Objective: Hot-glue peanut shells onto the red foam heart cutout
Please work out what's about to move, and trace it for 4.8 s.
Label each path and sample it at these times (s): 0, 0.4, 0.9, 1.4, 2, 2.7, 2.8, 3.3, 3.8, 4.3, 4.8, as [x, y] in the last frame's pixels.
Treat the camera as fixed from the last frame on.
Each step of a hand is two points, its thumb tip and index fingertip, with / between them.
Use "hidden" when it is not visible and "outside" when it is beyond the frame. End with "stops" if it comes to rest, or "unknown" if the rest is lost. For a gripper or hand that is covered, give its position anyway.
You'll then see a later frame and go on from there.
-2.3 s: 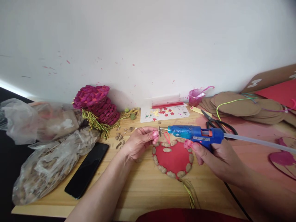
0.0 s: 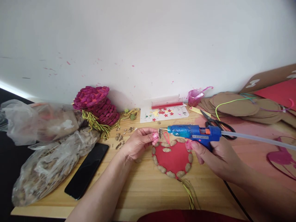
blue hot glue gun: [194, 133] [194, 132] [194, 132] [193, 133] [195, 135] [191, 140] [191, 140] [191, 140] [192, 139] [192, 139] [192, 131]
peanut shell half: [160, 133] [159, 132] [159, 132] [158, 132] [155, 128] stops
left hand: [159, 135]/[158, 135] [158, 134]/[157, 135] [157, 133]/[156, 135] [157, 134]/[155, 135] [155, 131]/[153, 133] stops
right hand: [191, 142]/[197, 151] [191, 141]/[197, 152] [191, 141]/[197, 151] [190, 142]/[198, 153] [190, 144]/[195, 153] [187, 149]/[187, 152] [187, 149]/[188, 152] [188, 149]/[189, 152] [188, 148]/[189, 151] [188, 148]/[189, 151] [187, 139]/[193, 148]

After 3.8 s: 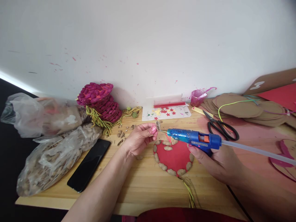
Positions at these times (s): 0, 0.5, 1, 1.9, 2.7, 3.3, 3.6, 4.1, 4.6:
blue hot glue gun: [194, 138] [194, 138] [195, 130] [192, 123] stops
left hand: [157, 129]/[155, 131] [158, 129]/[156, 131] [158, 128]/[156, 130] [176, 147]/[180, 149] [175, 145]/[174, 147] [172, 143]/[174, 144] [174, 145]/[176, 147] stops
right hand: [190, 146]/[192, 149] [191, 146]/[191, 149] [190, 138]/[195, 147] [188, 127]/[187, 135] stops

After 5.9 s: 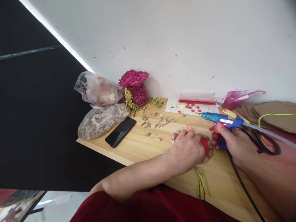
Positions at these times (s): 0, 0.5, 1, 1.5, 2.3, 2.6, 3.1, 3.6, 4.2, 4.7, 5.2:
left hand: [202, 149]/[196, 149] [204, 150]/[195, 149] [202, 149]/[195, 149] [202, 150]/[196, 148] [176, 152]/[179, 126] [179, 157]/[177, 129] [171, 176]/[183, 163] [168, 113]/[168, 104] [152, 114]/[155, 114] [157, 109]/[156, 108] [157, 113]/[156, 112]
right hand: [215, 122]/[213, 129] [215, 123]/[212, 129] [215, 122]/[212, 129] [217, 122]/[213, 129] [221, 122]/[217, 130] [223, 121]/[218, 130] [217, 121]/[216, 131] [217, 120]/[215, 130] [214, 122]/[213, 130] stops

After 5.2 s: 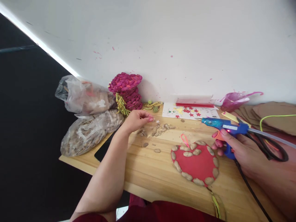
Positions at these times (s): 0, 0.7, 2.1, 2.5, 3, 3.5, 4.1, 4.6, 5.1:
blue hot glue gun: [227, 126] [227, 127] [234, 127] [259, 130] [242, 139] stops
peanut shell half: hidden [152, 120] [169, 121] [192, 123] [189, 126] stops
left hand: [153, 120]/[153, 119] [146, 119]/[151, 119] [170, 123]/[166, 119] [196, 127]/[189, 126] [190, 128]/[186, 129] stops
right hand: [219, 131]/[217, 137] [218, 130]/[216, 137] [227, 131]/[219, 136] [251, 137]/[232, 144] [236, 149]/[232, 163] [234, 150]/[233, 163] [232, 149]/[230, 160] [232, 148]/[235, 162] [232, 148]/[235, 163]

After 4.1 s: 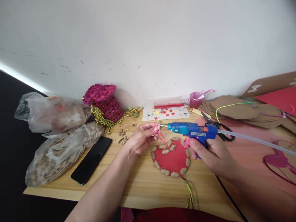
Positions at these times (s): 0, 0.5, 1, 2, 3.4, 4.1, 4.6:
right hand: [189, 139]/[191, 148] [189, 139]/[193, 149] [189, 138]/[194, 150] [188, 138]/[193, 148] [187, 143]/[191, 153] [186, 143]/[189, 152] [189, 138]/[196, 152]

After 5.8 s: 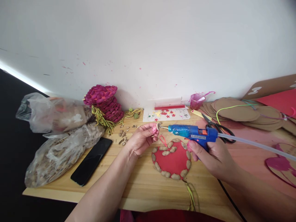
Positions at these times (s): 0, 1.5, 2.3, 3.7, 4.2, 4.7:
blue hot glue gun: [194, 133] [193, 122] [191, 123] [189, 124] [188, 124] [190, 124]
peanut shell half: [158, 127] [170, 138] hidden hidden hidden hidden
left hand: [158, 128]/[156, 131] [171, 139]/[168, 137] [175, 141]/[177, 144] [175, 142]/[177, 146] [175, 143]/[178, 145] [168, 149]/[178, 144]
right hand: [189, 141]/[193, 153] [190, 124]/[187, 132] [187, 126]/[186, 134] [184, 128]/[186, 136] [183, 128]/[185, 136] [186, 127]/[186, 135]

